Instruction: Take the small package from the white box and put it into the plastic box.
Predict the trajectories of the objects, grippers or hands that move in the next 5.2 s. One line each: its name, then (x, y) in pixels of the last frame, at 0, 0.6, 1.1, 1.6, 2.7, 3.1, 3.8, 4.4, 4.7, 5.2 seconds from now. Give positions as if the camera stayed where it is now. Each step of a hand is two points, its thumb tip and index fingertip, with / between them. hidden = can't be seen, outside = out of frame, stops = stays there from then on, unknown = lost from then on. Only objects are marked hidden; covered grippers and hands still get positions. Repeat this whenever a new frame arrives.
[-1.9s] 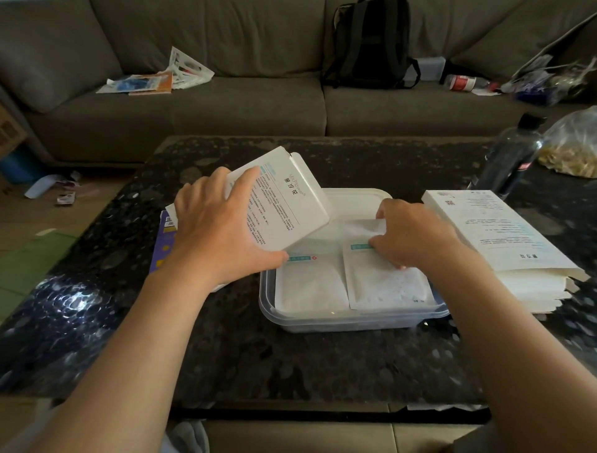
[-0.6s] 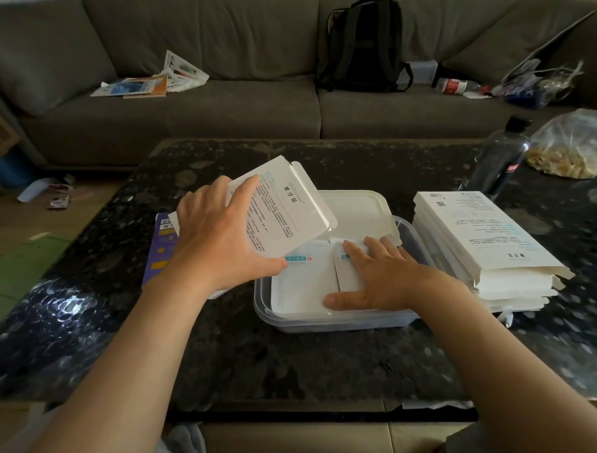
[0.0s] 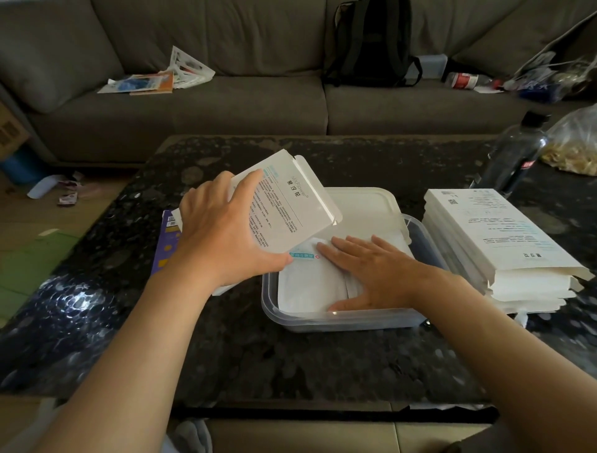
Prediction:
white printed cardboard box: (259, 216) (260, 213) (260, 216) (261, 218) (258, 219) (285, 225) (283, 219) (251, 210) (240, 210) (223, 207)
white sachet with teal label: hidden hidden hidden hidden hidden hidden (352, 209) (354, 184) (360, 179) (366, 182)
left hand: (293, 258)/(259, 170) (293, 255)/(259, 168) (294, 256)/(260, 171) (293, 260)/(261, 172) (292, 262)/(259, 173) (312, 278)/(296, 183) (310, 274)/(294, 181) (284, 257)/(257, 166) (279, 251)/(244, 162) (269, 241)/(220, 165)
right hand: (329, 307)/(317, 240) (319, 307)/(300, 245) (312, 309)/(291, 253) (319, 307)/(299, 251) (349, 241)/(335, 229) (336, 217)/(350, 211) (335, 205)/(340, 203) (376, 171)/(397, 140) (389, 172)/(372, 169) (387, 142)/(387, 159)

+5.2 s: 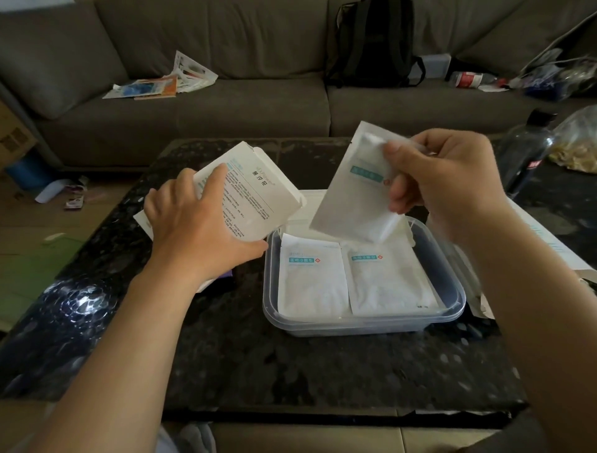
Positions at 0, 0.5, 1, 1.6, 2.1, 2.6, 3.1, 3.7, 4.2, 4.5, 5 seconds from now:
white printed cardboard box: (224, 211) (223, 209) (220, 209) (217, 208) (222, 211) (226, 215) (229, 214) (233, 217) (234, 215) (244, 221) (268, 230)
white sachet with teal label: (368, 185) (327, 252) (322, 254) (314, 276) (306, 276) (310, 278) (314, 277) stops
left hand: (270, 245)/(221, 169) (271, 240)/(220, 164) (268, 241)/(217, 166) (266, 237)/(213, 163) (270, 239)/(220, 167) (274, 244)/(226, 171) (277, 242)/(228, 169) (280, 245)/(232, 173) (281, 245)/(234, 168) (290, 254)/(246, 175) (297, 275)/(278, 182)
right hand: (388, 144)/(388, 162) (331, 201)/(338, 225) (331, 212)/(332, 212) (303, 283)/(299, 245) (296, 311)/(276, 258) (297, 310)/(276, 263) (292, 310)/(285, 246) (291, 308)/(288, 245) (314, 285)/(323, 239) (325, 285)/(328, 241) (358, 206)/(360, 214)

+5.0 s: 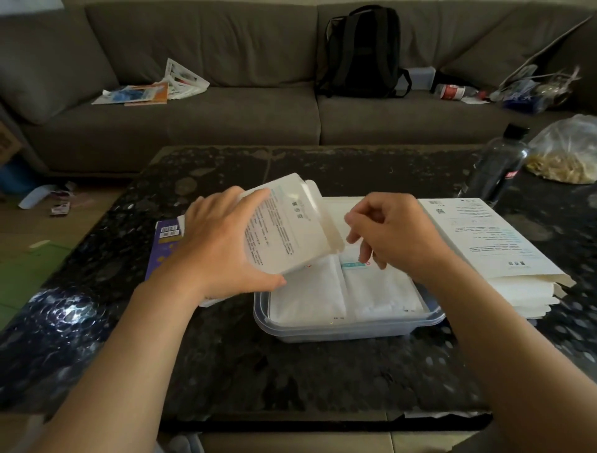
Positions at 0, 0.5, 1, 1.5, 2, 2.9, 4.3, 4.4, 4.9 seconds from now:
white printed cardboard box: (258, 237) (289, 241) (264, 232) (239, 226) (240, 229) (239, 223) (253, 231) (253, 231) (255, 236)
white sachet with teal label: hidden hidden (342, 214) (353, 196) (354, 179) (370, 273) (374, 280) stops
left hand: (287, 282)/(268, 190) (310, 294)/(304, 196) (288, 282)/(275, 188) (274, 268)/(247, 179) (278, 268)/(248, 183) (276, 263)/(241, 178) (287, 270)/(256, 185) (287, 270)/(255, 185) (288, 275)/(259, 189)
right hand: (346, 214)/(348, 222) (331, 236)/(328, 217) (336, 205)/(340, 201) (380, 181)/(388, 153) (371, 179)/(370, 168) (357, 239)/(358, 228) (330, 290)/(337, 248) stops

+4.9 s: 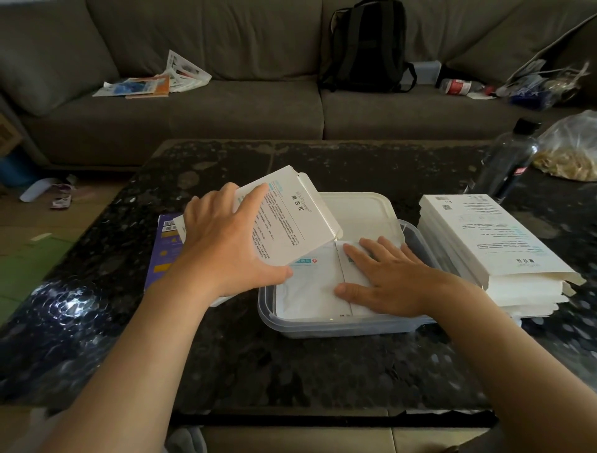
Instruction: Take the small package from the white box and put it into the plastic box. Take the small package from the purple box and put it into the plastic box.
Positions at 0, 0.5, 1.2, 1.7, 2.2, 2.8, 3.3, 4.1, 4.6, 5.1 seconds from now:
white printed cardboard box: (259, 231) (261, 232) (261, 233) (260, 229) (259, 228) (303, 237) (311, 231) (491, 214) (491, 222) (497, 221)
left hand: (293, 270)/(264, 183) (296, 271)/(268, 185) (292, 273)/(267, 186) (289, 268)/(263, 181) (294, 269)/(268, 181) (330, 289)/(323, 191) (342, 285)/(333, 176) (368, 266)/(358, 210) (360, 265)/(352, 207) (319, 246)/(305, 191)
right hand: (338, 287)/(344, 243) (340, 288)/(347, 242) (330, 283)/(331, 248) (303, 291)/(293, 248) (338, 255)/(320, 247) (344, 231)/(351, 214) (362, 220)/(366, 219) (542, 244)/(532, 232) (548, 257)/(533, 273) (408, 215)/(406, 245)

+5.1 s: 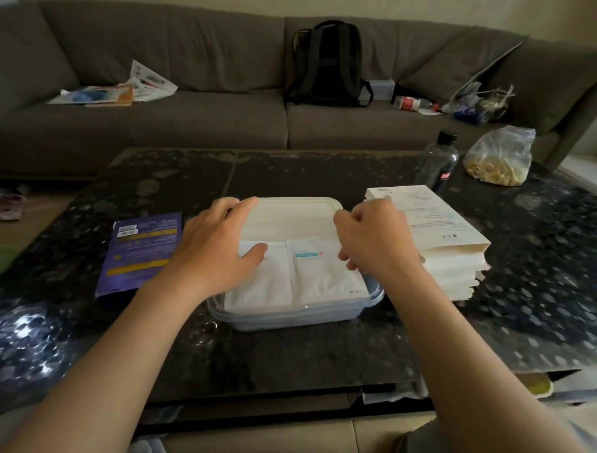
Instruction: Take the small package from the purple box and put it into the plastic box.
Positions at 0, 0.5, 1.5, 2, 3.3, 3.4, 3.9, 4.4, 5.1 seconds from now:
purple box with yellow stripes: (142, 252) (151, 248) (188, 207) (243, 177) (242, 236) (240, 235) (235, 234) stops
left hand: (266, 243)/(253, 193) (187, 242)/(148, 211) (209, 206)/(181, 200) (224, 175)/(230, 195) (272, 278)/(267, 176) (272, 277)/(265, 175) (268, 272)/(258, 173) (268, 273)/(260, 175) (266, 274)/(253, 172)
right hand: (342, 213)/(341, 239) (242, 216)/(251, 234) (228, 223)/(229, 218) (264, 206)/(253, 183) (296, 220)/(283, 198) (294, 218)/(287, 197) (285, 217)/(302, 220) (293, 217)/(300, 225) (287, 240)/(290, 218)

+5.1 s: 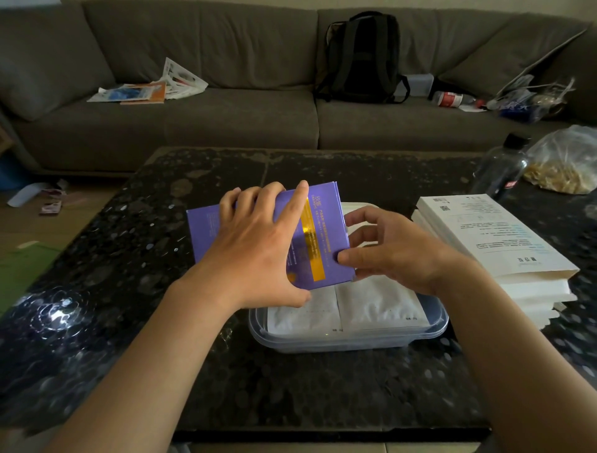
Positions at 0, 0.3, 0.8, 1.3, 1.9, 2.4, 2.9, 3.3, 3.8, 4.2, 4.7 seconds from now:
purple box with yellow stripes: (273, 243) (272, 242) (277, 238) (283, 234) (258, 239) (265, 240) (260, 240) (255, 241) stops
dark blue-purple sachet: hidden hidden hidden hidden (319, 227) (325, 227) (321, 226) (321, 229) (322, 241) (322, 241) (325, 230)
left hand: (313, 295)/(302, 181) (312, 295)/(298, 179) (315, 294)/(298, 172) (311, 299)/(295, 163) (304, 304)/(295, 163) (303, 308)/(307, 171) (305, 305)/(301, 170) (302, 301)/(295, 174) (300, 297)/(314, 197) (302, 297)/(314, 199) (306, 296)/(318, 199)
right hand: (338, 259)/(337, 231) (357, 247)/(347, 226) (355, 230)/(342, 225) (312, 232)/(310, 223) (326, 215)/(318, 211) (327, 239)/(335, 220) (322, 228)/(314, 230) (322, 229)/(313, 243) (325, 235)/(317, 245) (316, 237)/(302, 239) (315, 232)/(330, 241)

